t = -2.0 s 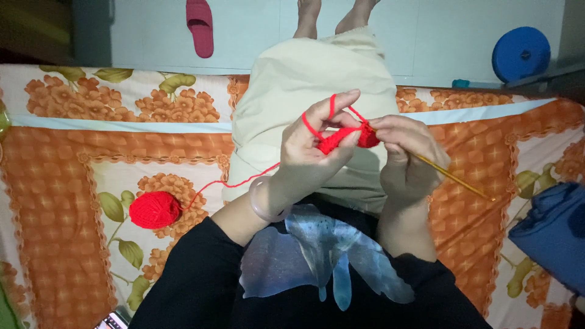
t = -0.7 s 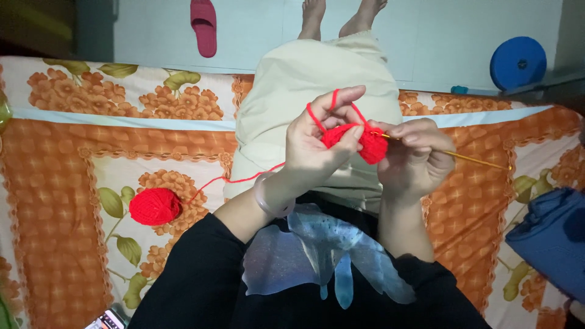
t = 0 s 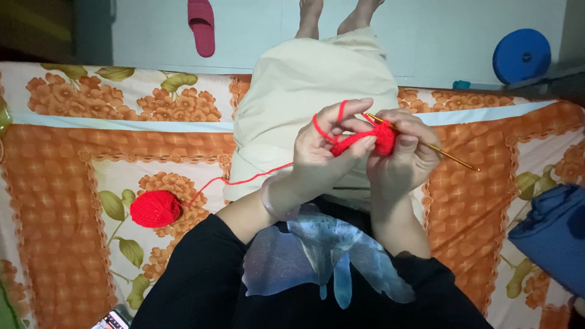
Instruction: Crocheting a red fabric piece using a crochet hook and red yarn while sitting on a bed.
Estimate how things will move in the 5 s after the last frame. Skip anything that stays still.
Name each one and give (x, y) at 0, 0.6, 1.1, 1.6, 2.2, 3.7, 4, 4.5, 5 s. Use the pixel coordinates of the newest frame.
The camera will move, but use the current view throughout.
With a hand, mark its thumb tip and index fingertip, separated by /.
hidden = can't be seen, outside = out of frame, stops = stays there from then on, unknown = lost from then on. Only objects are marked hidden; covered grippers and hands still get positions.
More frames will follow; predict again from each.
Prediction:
gold crochet hook: (423, 142) (410, 156) (402, 124) (424, 148) (439, 155) (410, 132) (413, 124) (431, 127) (427, 132)
red crocheted piece: (369, 141) (358, 136) (363, 133) (361, 143) (354, 151) (369, 138) (368, 142) (372, 149) (374, 147)
left hand: (369, 140)/(363, 103) (364, 129)/(365, 103) (366, 123)/(359, 92) (364, 133)/(358, 92) (361, 143)/(366, 107) (359, 125)/(370, 103) (364, 140)/(367, 97) (330, 134)/(329, 156) (374, 143)/(364, 87)
right hand: (413, 139)/(402, 129) (382, 146)/(389, 141) (397, 117)/(395, 100) (405, 140)/(401, 139) (420, 146)/(408, 144) (391, 125)/(374, 119) (410, 122)/(391, 120) (427, 126)/(409, 129) (423, 131)/(403, 132)

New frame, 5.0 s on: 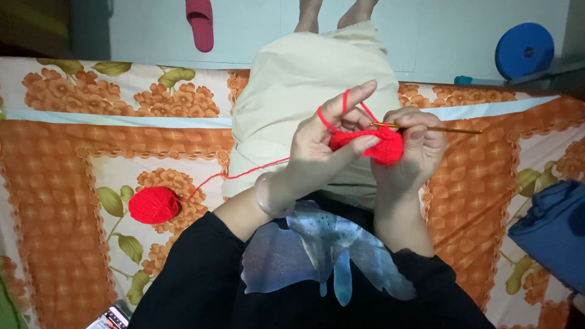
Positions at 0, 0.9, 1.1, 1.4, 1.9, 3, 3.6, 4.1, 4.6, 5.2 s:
gold crochet hook: (427, 128) (416, 123) (419, 121) (426, 123) (417, 123) (398, 132) (380, 133) (390, 124) (385, 94) (371, 63)
red crocheted piece: (373, 143) (366, 140) (367, 141) (359, 140) (349, 136) (346, 137) (346, 138) (340, 133) (343, 115) (335, 98)
left hand: (372, 139)/(362, 82) (360, 131)/(357, 81) (361, 132)/(358, 83) (359, 135)/(356, 88) (356, 132)/(353, 84) (349, 128)/(347, 82) (350, 123)/(342, 83) (347, 119)/(336, 82) (329, 100)/(315, 69) (308, 81)/(296, 54)
right hand: (423, 127)/(403, 128) (412, 123)/(395, 123) (415, 122)/(398, 126) (415, 123)/(399, 127) (407, 125)/(393, 128) (385, 132)/(372, 126) (378, 137)/(369, 115) (358, 142)/(363, 123) (373, 118)/(385, 113) (396, 108)/(398, 109)

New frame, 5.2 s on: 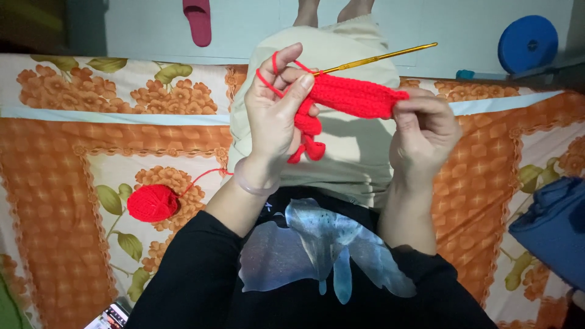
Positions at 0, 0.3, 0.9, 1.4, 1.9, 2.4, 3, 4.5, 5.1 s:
gold crochet hook: (374, 58) (374, 61) (388, 73) (379, 66) (385, 76) (378, 73) (373, 71) (387, 76) (397, 105)
red crocheted piece: (336, 95) (335, 95) (347, 100) (341, 95) (345, 101) (340, 100) (337, 100) (336, 107) (341, 123)
left hand: (308, 77)/(296, 49) (307, 78)/(297, 53) (321, 87)/(313, 65) (314, 84)/(304, 60) (321, 91)/(312, 69) (317, 85)/(309, 65) (313, 84)/(305, 64) (320, 88)/(312, 70) (335, 108)/(327, 83)
right hand: (399, 105)/(402, 106) (387, 108)/(398, 94) (388, 108)/(412, 93) (385, 104)/(404, 88) (385, 106)/(424, 99) (400, 103)/(426, 87) (405, 104)/(426, 78) (429, 151)/(436, 149) (390, 155)/(401, 125)

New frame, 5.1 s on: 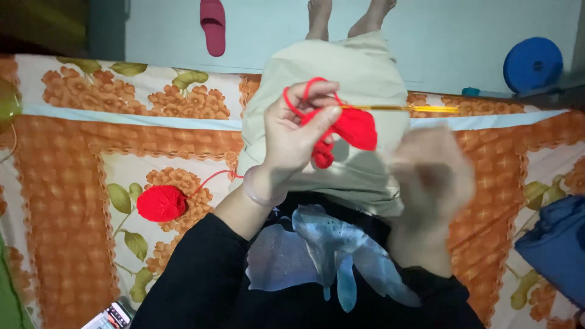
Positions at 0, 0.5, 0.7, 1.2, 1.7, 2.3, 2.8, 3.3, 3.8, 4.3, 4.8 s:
gold crochet hook: (399, 108) (404, 120) (405, 118) (417, 110) (432, 107) (423, 127) (398, 155) (426, 145) (412, 124) (426, 129) (405, 119)
red crocheted piece: (346, 125) (359, 134) (360, 133) (362, 136) (365, 135) (363, 132) (358, 134) (362, 132) (363, 131) (375, 134) (374, 131)
left hand: (339, 111)/(332, 87) (359, 119)/(360, 96) (359, 121)/(357, 82) (355, 121)/(352, 81) (352, 123)/(350, 83) (353, 122)/(348, 84) (357, 118)/(344, 79) (352, 118)/(344, 75) (353, 112)/(350, 83) (366, 131)/(363, 100) (369, 121)/(375, 116)
right hand: (392, 155)/(403, 127) (383, 116)/(368, 113) (386, 113)/(376, 113) (407, 106)/(394, 114) (418, 106)/(406, 112) (405, 123)/(398, 122) (375, 142)/(377, 128) (410, 144)/(391, 134) (419, 127)/(400, 125) (423, 123)/(406, 116) (401, 117)/(389, 108)

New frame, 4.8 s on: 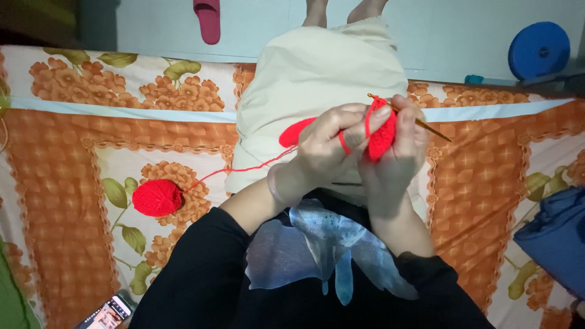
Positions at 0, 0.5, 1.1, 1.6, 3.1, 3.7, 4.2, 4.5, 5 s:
gold crochet hook: (410, 118) (420, 133) (444, 139) (425, 129) (432, 121) (420, 127) (422, 115) (435, 113) (453, 121)
red crocheted piece: (378, 130) (371, 133) (357, 138) (356, 131) (375, 136) (366, 134) (370, 136) (370, 139) (366, 142)
left hand: (374, 121)/(381, 115) (369, 124)/(360, 83) (365, 133)/(370, 98) (373, 126)/(375, 97) (368, 127)/(362, 83) (363, 125)/(358, 77) (364, 126)/(362, 76) (365, 128)/(364, 80) (362, 128)/(366, 84)
right hand: (406, 116)/(394, 107) (409, 132)/(397, 122) (431, 138)/(408, 132) (422, 130)/(403, 125) (434, 119)/(412, 121) (406, 123)/(400, 119) (413, 113)/(407, 115) (413, 115)/(409, 119) (414, 124)/(408, 127)

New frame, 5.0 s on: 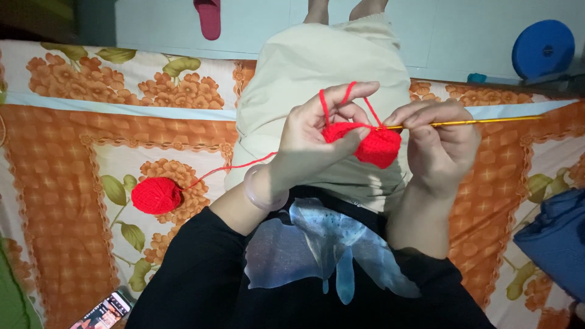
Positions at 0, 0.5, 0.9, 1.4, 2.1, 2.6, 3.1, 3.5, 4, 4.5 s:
gold crochet hook: (460, 122) (465, 144) (450, 158) (409, 161) (439, 150) (445, 144) (428, 130) (436, 137) (426, 128) (426, 132)
red crocheted piece: (369, 143) (367, 139) (366, 137) (365, 139) (364, 134) (362, 134) (372, 139) (379, 140) (375, 135) (376, 132)
left hand: (366, 128)/(371, 84) (363, 127)/(367, 90) (364, 124)/(366, 97) (367, 123)/(359, 78) (360, 123)/(362, 86) (363, 120)/(364, 92) (371, 128)/(375, 95) (377, 134)/(383, 107) (373, 145)/(381, 114) (384, 136)/(373, 75)
right hand: (419, 125)/(412, 127) (409, 135)/(400, 129) (398, 134)/(394, 133) (399, 137)/(393, 131) (411, 138)/(399, 134) (422, 140)/(406, 136) (409, 128)/(397, 125) (413, 126)/(404, 118) (420, 121)/(409, 116) (415, 125)/(406, 113)

